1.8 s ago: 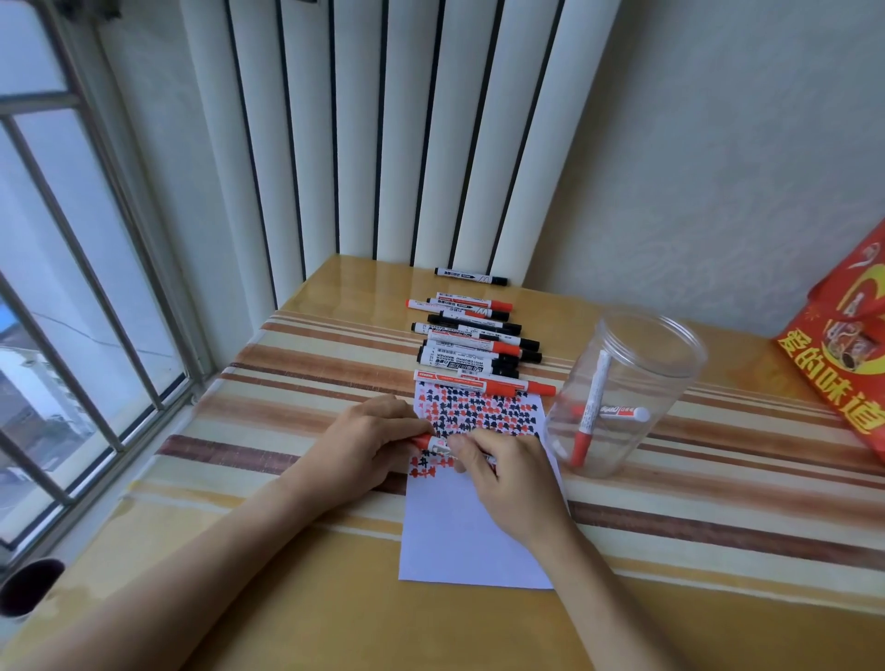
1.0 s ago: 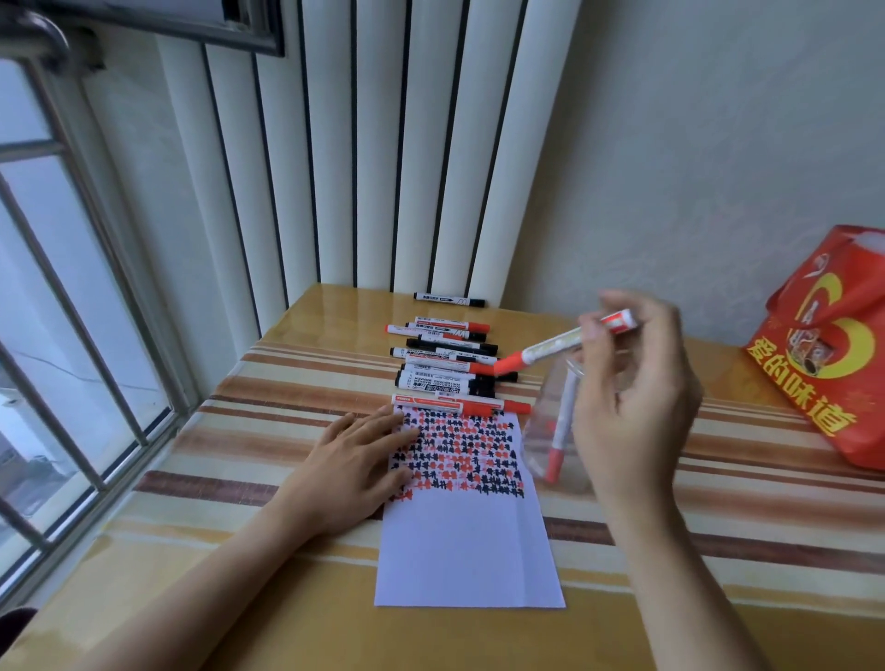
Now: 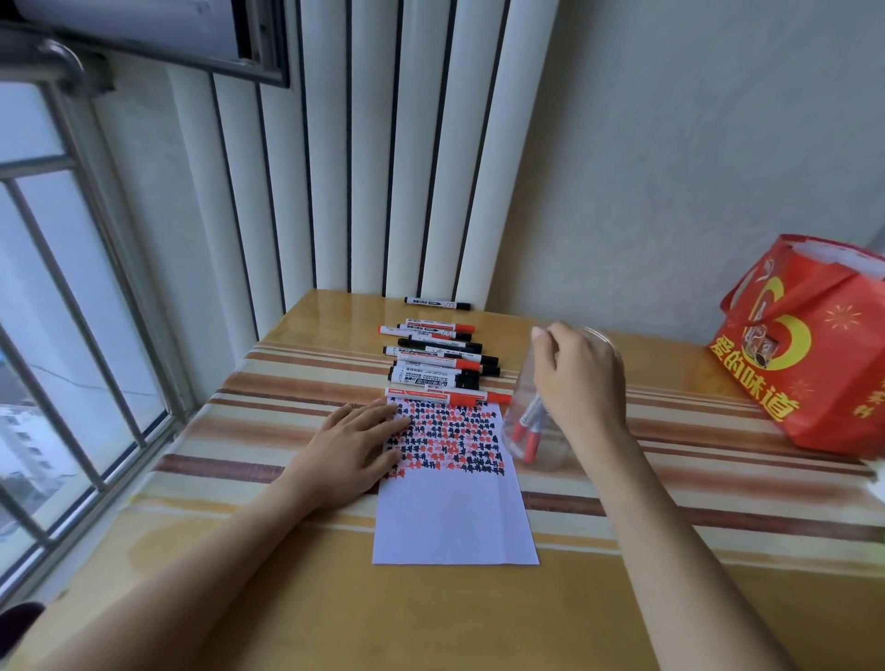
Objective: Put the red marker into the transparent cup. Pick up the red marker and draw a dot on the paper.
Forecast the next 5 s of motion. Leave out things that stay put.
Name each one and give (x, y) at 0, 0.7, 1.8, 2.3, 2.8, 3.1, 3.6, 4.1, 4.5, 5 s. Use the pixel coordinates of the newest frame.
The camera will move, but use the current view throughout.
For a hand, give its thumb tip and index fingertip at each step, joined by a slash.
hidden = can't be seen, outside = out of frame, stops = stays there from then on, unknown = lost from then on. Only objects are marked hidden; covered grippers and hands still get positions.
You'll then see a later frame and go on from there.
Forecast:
red marker: (431, 396) (421, 398) (429, 439) (414, 453) (423, 451) (430, 441) (449, 415) (473, 424) (453, 450) (454, 451)
red marker cap: (463, 400) hidden (403, 439) (402, 449) (390, 426) (395, 427) (410, 409) stops
left hand: (398, 445)/(410, 411) (398, 446)/(409, 413) (400, 435)/(391, 444) (401, 439)/(395, 448) (390, 424)/(382, 426) (407, 433)/(403, 421) (386, 442)/(389, 406) (386, 447)/(390, 405) stops
right hand: (550, 326)/(548, 354) (452, 395)/(445, 378) (419, 440)/(424, 430) (402, 466)/(418, 457) (407, 455)/(436, 465) (428, 442)/(432, 449) (456, 429)/(441, 423) (441, 422)/(442, 428) (422, 456)/(433, 459) (421, 457)/(431, 461)

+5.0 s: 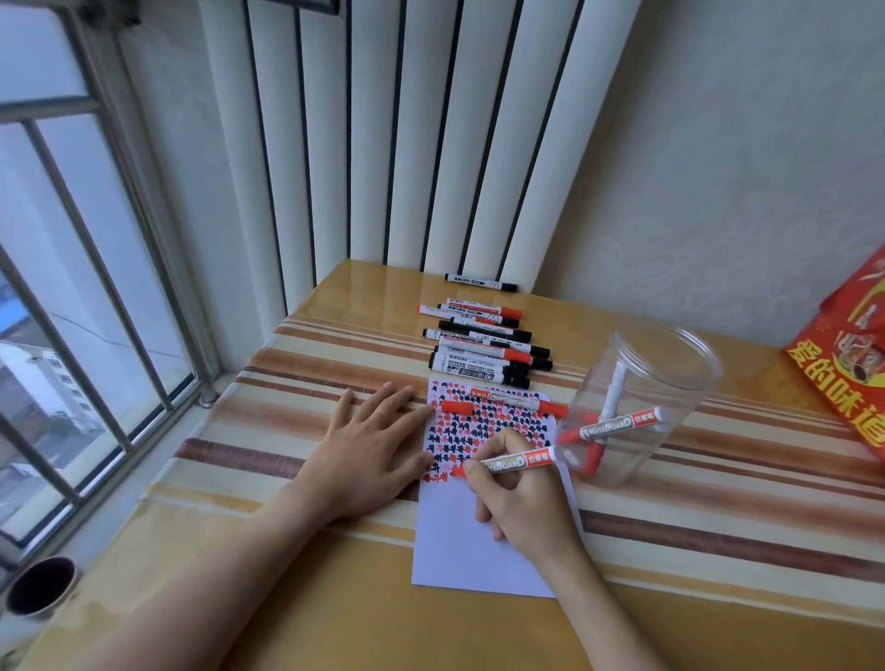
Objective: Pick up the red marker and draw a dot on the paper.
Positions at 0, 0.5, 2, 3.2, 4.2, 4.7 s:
red marker: (509, 462) (510, 463) (527, 456) (498, 452) (497, 429) (728, 291)
red marker cap: (458, 407) (458, 407) (459, 410) (453, 442) (456, 442) (663, 315)
left hand: (431, 450)/(432, 397) (428, 448)/(432, 397) (470, 410)/(471, 399) (445, 446)/(461, 422) (457, 448)/(461, 425) (439, 442)/(447, 406)
right hand: (469, 464)/(482, 471) (471, 468)/(482, 475) (490, 446)/(495, 446) (503, 451)/(508, 454) (517, 427)/(525, 411) (779, 275)/(816, 253)

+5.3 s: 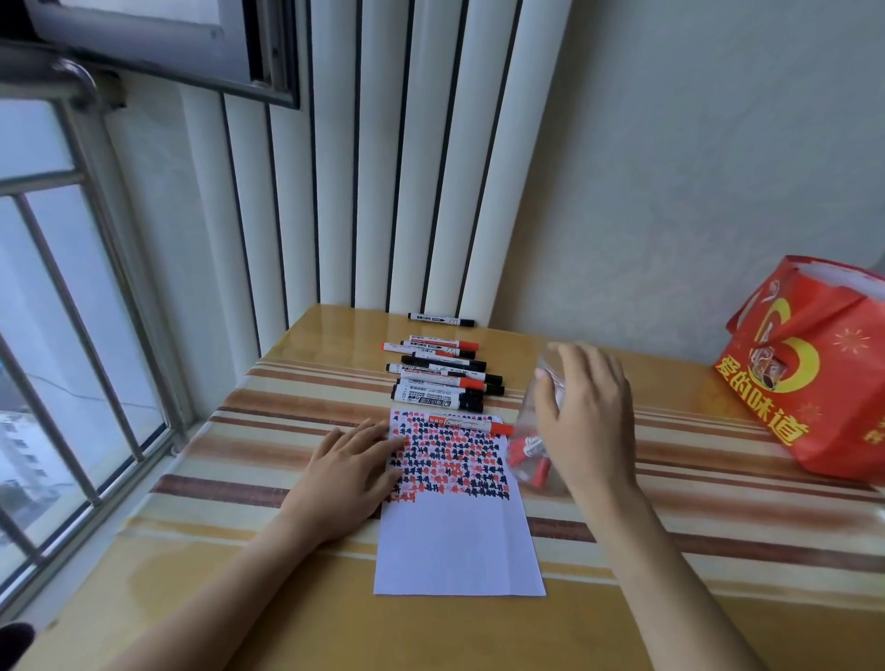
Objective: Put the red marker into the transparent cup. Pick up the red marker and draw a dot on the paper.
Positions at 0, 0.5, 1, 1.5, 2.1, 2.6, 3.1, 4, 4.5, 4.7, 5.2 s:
red marker: (469, 423) (460, 422) (445, 439) (430, 461) (416, 470) (429, 469) (453, 447) (461, 463) (468, 476) stops
red marker cap: (502, 429) (506, 429) (431, 463) (396, 456) (406, 468) (414, 460) (404, 448) (403, 460) stops
left hand: (397, 463)/(404, 433) (394, 460)/(403, 433) (401, 464)/(412, 424) (384, 449)/(390, 450) (397, 460)/(392, 471) (403, 454)/(405, 456) (409, 454)/(408, 439) (395, 467)/(396, 428) stops
right hand: (553, 369)/(556, 355) (474, 432)/(461, 408) (450, 439)/(449, 436) (438, 460)/(444, 460) (405, 480)/(421, 480) (409, 471)/(437, 477) (454, 445)/(451, 437) (433, 469)/(442, 478) (437, 480)/(449, 483) stops

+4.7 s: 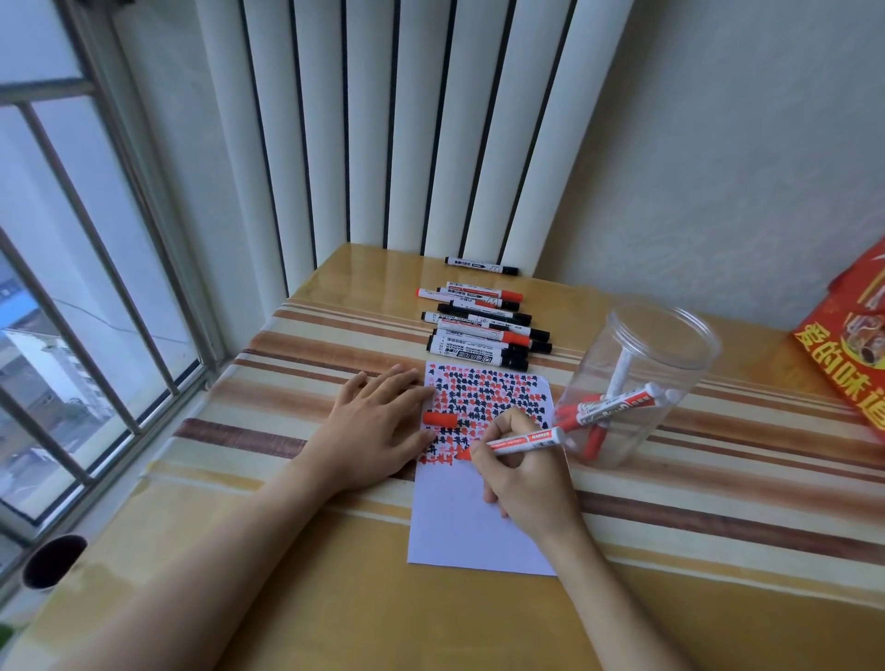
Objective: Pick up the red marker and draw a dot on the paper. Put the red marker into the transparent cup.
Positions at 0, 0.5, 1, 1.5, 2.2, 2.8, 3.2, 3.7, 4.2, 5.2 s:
red marker: (514, 444) (513, 445) (514, 444) (517, 442) (488, 439) (475, 431) (472, 435) (478, 433) (658, 282) (603, 395)
red marker cap: (441, 419) (441, 419) (441, 419) (440, 422) (436, 423) (437, 424) (433, 427) (436, 427) (590, 296) hidden
left hand: (433, 427)/(432, 383) (433, 426)/(433, 384) (433, 427)/(433, 384) (438, 430)/(445, 405) (430, 427)/(441, 414) (431, 427)/(436, 409) (429, 430)/(434, 417) (434, 429)/(442, 412) (439, 422)/(447, 388) (435, 421)/(445, 388)
right hand: (476, 445)/(490, 451) (477, 447)/(491, 454) (478, 444)/(492, 454) (482, 448)/(495, 457) (466, 430)/(465, 429) (471, 439)/(477, 430) (463, 437)/(478, 438) (476, 421)/(487, 423) (702, 276)/(732, 250) (521, 354)/(514, 352)

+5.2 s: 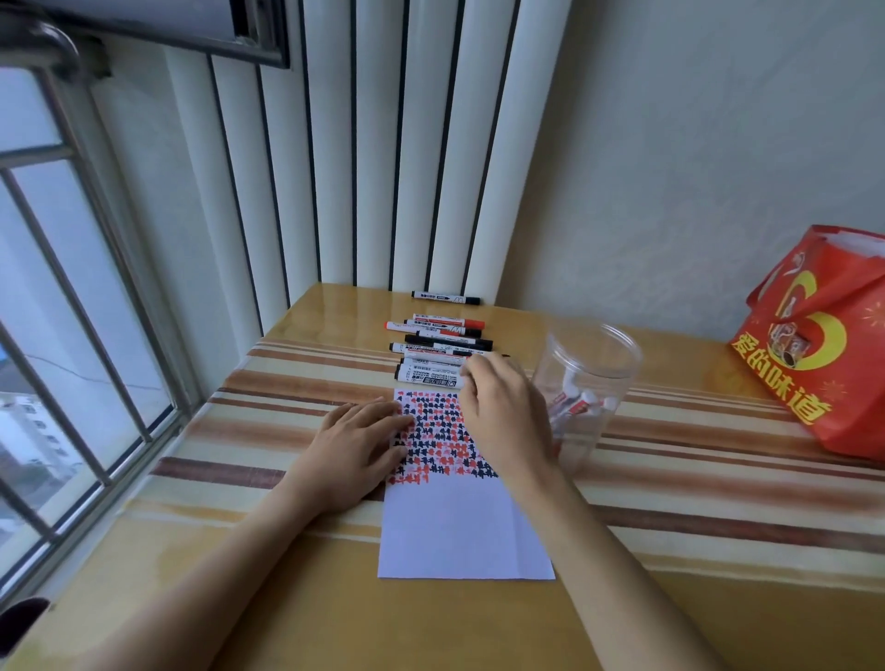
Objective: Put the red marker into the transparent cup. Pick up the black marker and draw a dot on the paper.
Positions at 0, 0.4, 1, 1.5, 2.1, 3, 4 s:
black marker: (440, 378) (437, 382) (422, 398) (449, 430) (418, 447) (463, 434) (497, 425)
black marker cap: hidden hidden (399, 361) (397, 429) (405, 441) (395, 422) (399, 421)
left hand: (403, 444)/(412, 412) (403, 443)/(412, 413) (405, 437)/(419, 412) (401, 428)/(403, 430) (402, 438)/(403, 440) (402, 427)/(401, 419) (405, 450)/(398, 402)
right hand: (476, 375)/(470, 373) (468, 393)/(466, 376) (440, 419)/(433, 409) (444, 421)/(448, 428) (414, 454)/(418, 444) (446, 427)/(467, 441) (459, 422)/(456, 417)

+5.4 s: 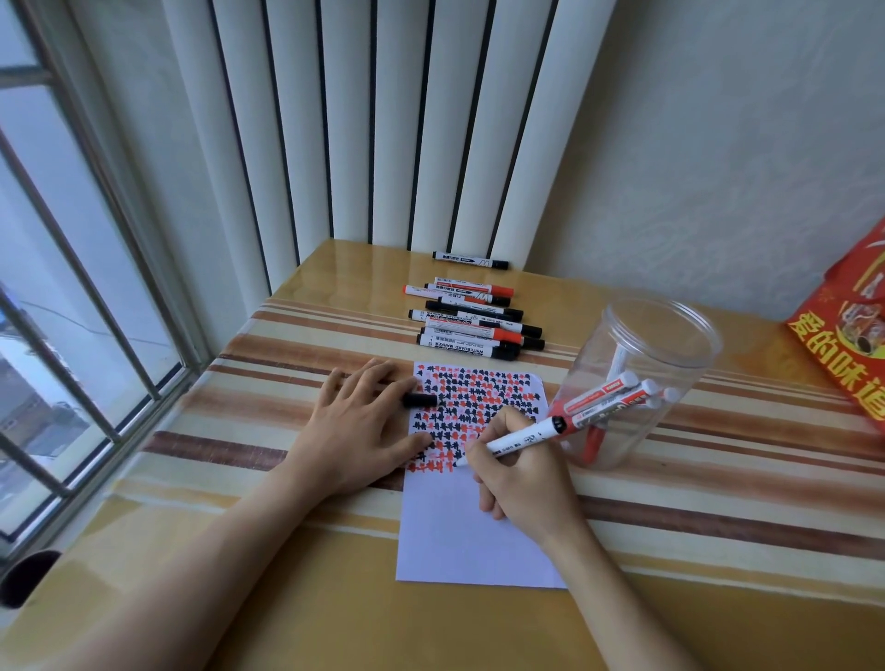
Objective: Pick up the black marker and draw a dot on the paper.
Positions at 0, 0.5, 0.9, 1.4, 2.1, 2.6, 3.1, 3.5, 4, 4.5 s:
black marker: (514, 441) (515, 440) (515, 439) (529, 434) (490, 439) (481, 427) (475, 440) (473, 441) (478, 435) (661, 271)
black marker cap: (420, 400) (420, 400) (420, 400) (415, 405) (427, 429) (418, 416) (423, 428) (420, 428) (424, 428) (586, 293)
left hand: (428, 431)/(417, 374) (428, 430)/(417, 374) (429, 429)/(417, 374) (407, 413)/(418, 396) (421, 433)/(432, 419) (411, 419)/(426, 403) (416, 421)/(404, 432) (411, 423)/(406, 431) (424, 424)/(410, 434) (429, 424)/(439, 390)
right hand: (472, 442)/(486, 453) (474, 439)/(488, 452) (474, 440)/(491, 453) (477, 427)/(491, 439) (450, 438)/(454, 430) (477, 426)/(477, 422) (463, 447)/(473, 436) (458, 443)/(468, 442) (468, 431)/(477, 425) (714, 264)/(736, 223)

